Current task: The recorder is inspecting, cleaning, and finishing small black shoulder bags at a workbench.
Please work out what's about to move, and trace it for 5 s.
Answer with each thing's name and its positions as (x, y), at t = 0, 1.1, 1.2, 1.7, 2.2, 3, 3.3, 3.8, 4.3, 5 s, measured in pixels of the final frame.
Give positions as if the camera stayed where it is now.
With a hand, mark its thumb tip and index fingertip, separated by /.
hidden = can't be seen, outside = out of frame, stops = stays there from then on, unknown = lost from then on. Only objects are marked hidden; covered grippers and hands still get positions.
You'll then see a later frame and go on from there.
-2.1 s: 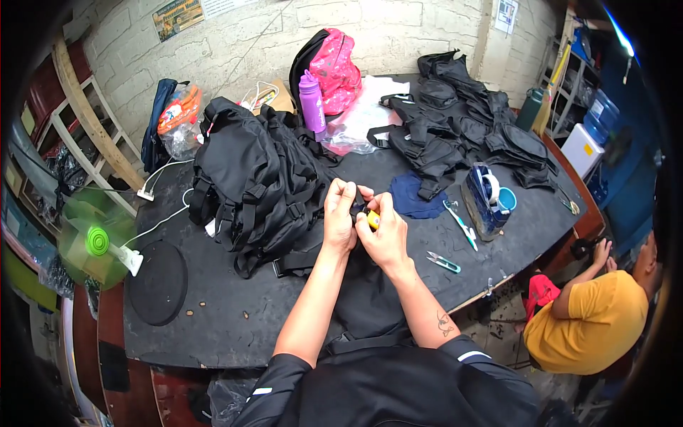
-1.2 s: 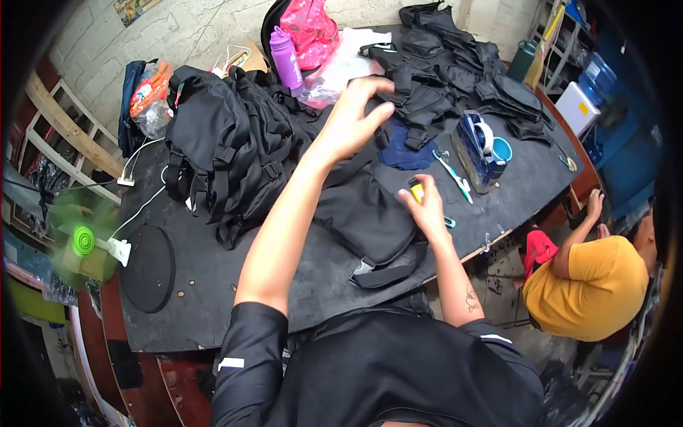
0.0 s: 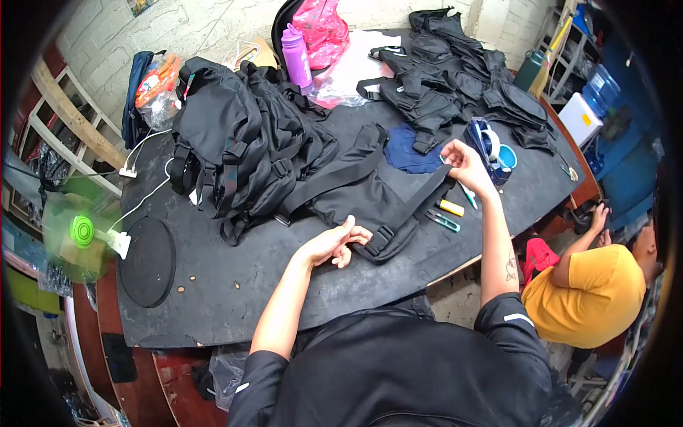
black shoulder bag with strap: (361, 203) (360, 213) (359, 204) (365, 207) (363, 205) (365, 211) (369, 213) (372, 209) (341, 205) (369, 212)
yellow lighter: (451, 207) (451, 207) (451, 207) (444, 200) (399, 200) (381, 197) (421, 189) (437, 207) (437, 207) (432, 201)
teal thread snips: (444, 221) (444, 221) (444, 221) (444, 221) (444, 221) (444, 221) (444, 221) (449, 204) (381, 198) (461, 195)
left hand: (352, 217)/(370, 242) (346, 246)/(343, 233) (371, 239)/(371, 216) (383, 196)/(386, 205) (370, 180)/(373, 193) (346, 163)/(361, 168) (342, 165)/(360, 168) (352, 168)/(363, 176) (347, 175)/(361, 181) (361, 176)/(366, 188)
right hand: (446, 172)/(442, 155) (406, 226)/(405, 216) (407, 225)/(406, 215) (444, 202)/(447, 192) (382, 198)/(384, 204) (367, 192)/(377, 192) (410, 184)/(421, 186) (447, 215)/(447, 206) (383, 202)/(387, 190) (427, 206)/(433, 198)

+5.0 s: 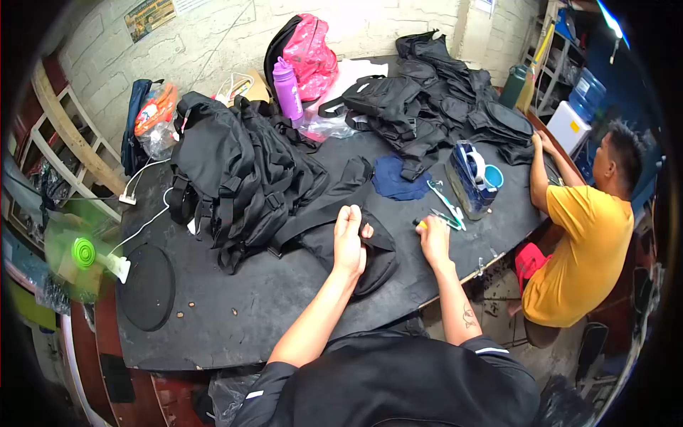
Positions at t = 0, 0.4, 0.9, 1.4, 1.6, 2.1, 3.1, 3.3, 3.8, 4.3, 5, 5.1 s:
black shoulder bag with strap: (357, 240) (348, 242) (342, 242) (347, 242) (347, 241) (345, 244) (344, 245) (344, 244) (345, 245) (345, 244) (356, 247) (351, 243)
yellow lighter: (420, 225) (369, 233) (362, 239) (388, 222) (393, 218) (364, 235) (365, 239) (364, 239) (365, 240) (365, 239) (424, 231) (421, 250)
left hand: (349, 206)/(354, 218) (341, 206)/(350, 211) (337, 208)/(344, 217) (361, 221)/(353, 216) (370, 223)/(359, 219) (338, 207)/(344, 218) (340, 209)/(342, 218) (339, 209)/(342, 218) (340, 209)/(343, 219) (342, 210)/(344, 216) (352, 250)/(347, 242) (355, 284)/(346, 273)
right hand: (416, 231)/(421, 223) (359, 236)/(363, 223) (352, 237)/(358, 228) (367, 219)/(369, 227) (373, 213)/(374, 221) (351, 230)/(364, 222) (354, 234)/(364, 226) (352, 235)/(363, 226) (353, 236)/(364, 227) (353, 235)/(365, 227) (405, 230)/(412, 228) (401, 256)/(412, 240)

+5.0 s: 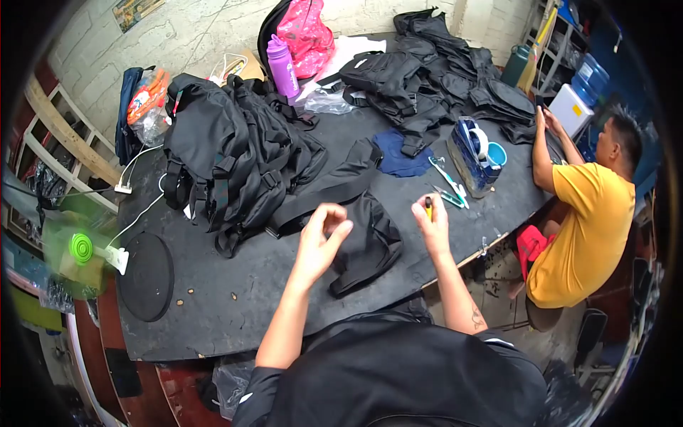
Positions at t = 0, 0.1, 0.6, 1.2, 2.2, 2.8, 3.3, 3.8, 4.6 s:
black shoulder bag with strap: (357, 226) (353, 222) (346, 227) (351, 220) (214, 129) (222, 121) (229, 114) (201, 113) (201, 113)
yellow lighter: (429, 209) (426, 230) (395, 235) (417, 226) (395, 222) (444, 205) stops
black Yamaha logo shoulder bag: (379, 74) (379, 74) (379, 74) (379, 74) (379, 74) (379, 74) (365, 88) (333, 144) (341, 159)
left hand: (354, 230)/(348, 221) (357, 265)/(348, 254) (332, 288)/(318, 260) (328, 240)/(315, 236) (231, 128)/(205, 98) unknown
right hand: (408, 208)/(415, 206) (404, 235)/(415, 219) (380, 251)/(395, 223) (409, 235)/(411, 225) (384, 227)/(393, 221) (417, 171)/(429, 157) (382, 84)/(393, 80) (367, 201)/(370, 177) (394, 147)/(396, 148)

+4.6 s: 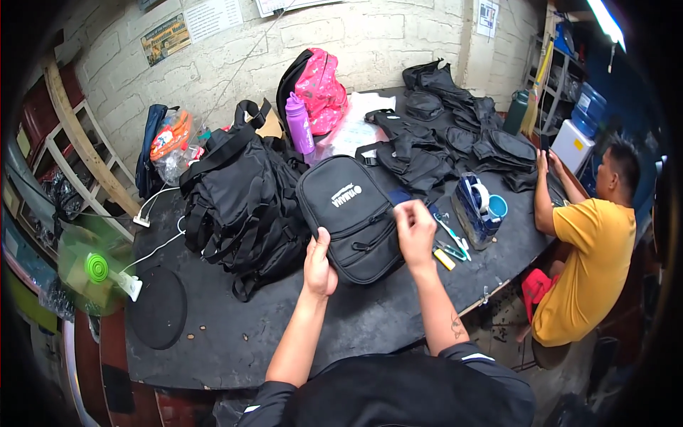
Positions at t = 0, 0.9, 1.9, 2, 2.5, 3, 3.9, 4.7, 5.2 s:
black Yamaha logo shoulder bag: (352, 219) (350, 210) (349, 220) (354, 223) (353, 222) (351, 221) (359, 215) (352, 243) (347, 240)
left hand: (316, 226)/(332, 211) (330, 230)/(343, 218) (346, 260)/(341, 223) (345, 264)/(341, 226) (341, 266)/(337, 223) (341, 263)/(336, 217) (349, 256)/(340, 216) (347, 262)/(341, 231) (346, 267)/(342, 235)
right hand: (399, 208)/(401, 209) (371, 229)/(379, 233) (388, 222)/(394, 227) (403, 207)/(410, 213) (399, 213)/(405, 218) (395, 210)/(402, 214) (410, 201)/(415, 206) (384, 232)/(389, 235) (375, 237)/(378, 239)

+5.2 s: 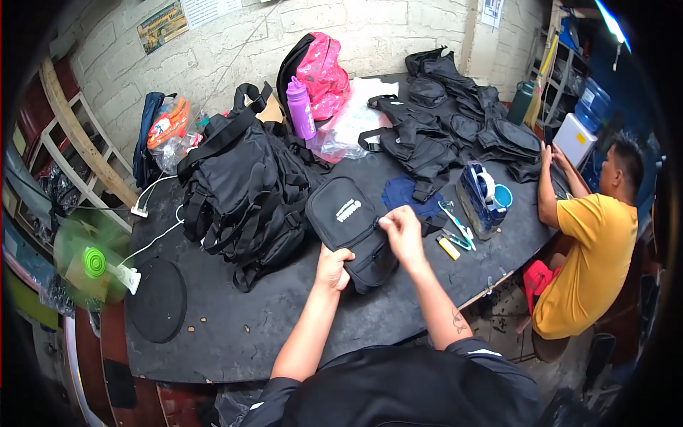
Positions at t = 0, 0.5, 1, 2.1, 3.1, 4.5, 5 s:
black Yamaha logo shoulder bag: (352, 227) (347, 225) (341, 222) (348, 227) (354, 243) (350, 248) (345, 238)
left hand: (351, 255)/(347, 222) (355, 251)/(345, 216) (352, 253)/(347, 216) (338, 230)/(340, 222) (343, 253)/(335, 257) (328, 270)/(328, 267) (324, 266)/(312, 266)
right hand: (381, 224)/(384, 226) (374, 228)/(378, 228) (364, 238)/(369, 242) (359, 248)/(362, 244) (352, 279)/(354, 274) (343, 284)/(346, 278) (341, 281)/(342, 271)

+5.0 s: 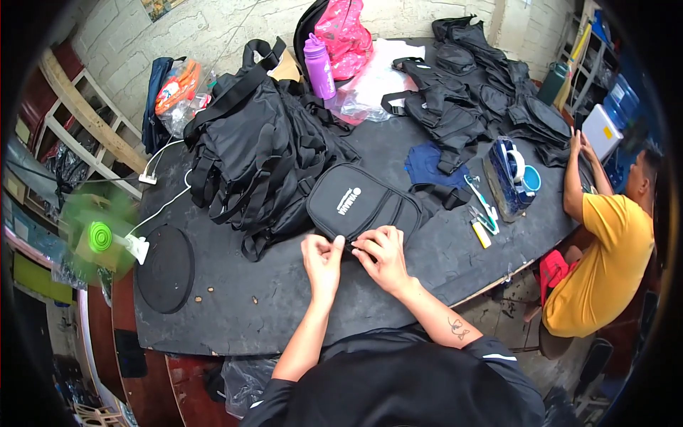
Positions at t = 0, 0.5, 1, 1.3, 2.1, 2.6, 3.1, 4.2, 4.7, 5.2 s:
black Yamaha logo shoulder bag: (363, 208) (363, 208) (368, 218) (366, 217) (370, 220) (367, 218) (363, 214) (366, 201) (381, 188) (365, 171)
left hand: (339, 238)/(325, 238) (352, 251)/(345, 255) (340, 249)/(339, 255) (342, 248)/(343, 256) (340, 233)/(344, 224) (333, 227)/(331, 207) (355, 229)/(340, 207) (335, 188)/(344, 170) (389, 241)/(392, 223) (330, 168)/(346, 161)
right hand: (356, 255)/(358, 245) (366, 238)/(361, 234) (356, 246)/(355, 241) (358, 240)/(358, 237) (417, 200)/(423, 190) (417, 193)/(427, 184) (387, 242)/(398, 234) (407, 242)/(406, 201) (386, 144)/(393, 137) (341, 266)/(352, 234)

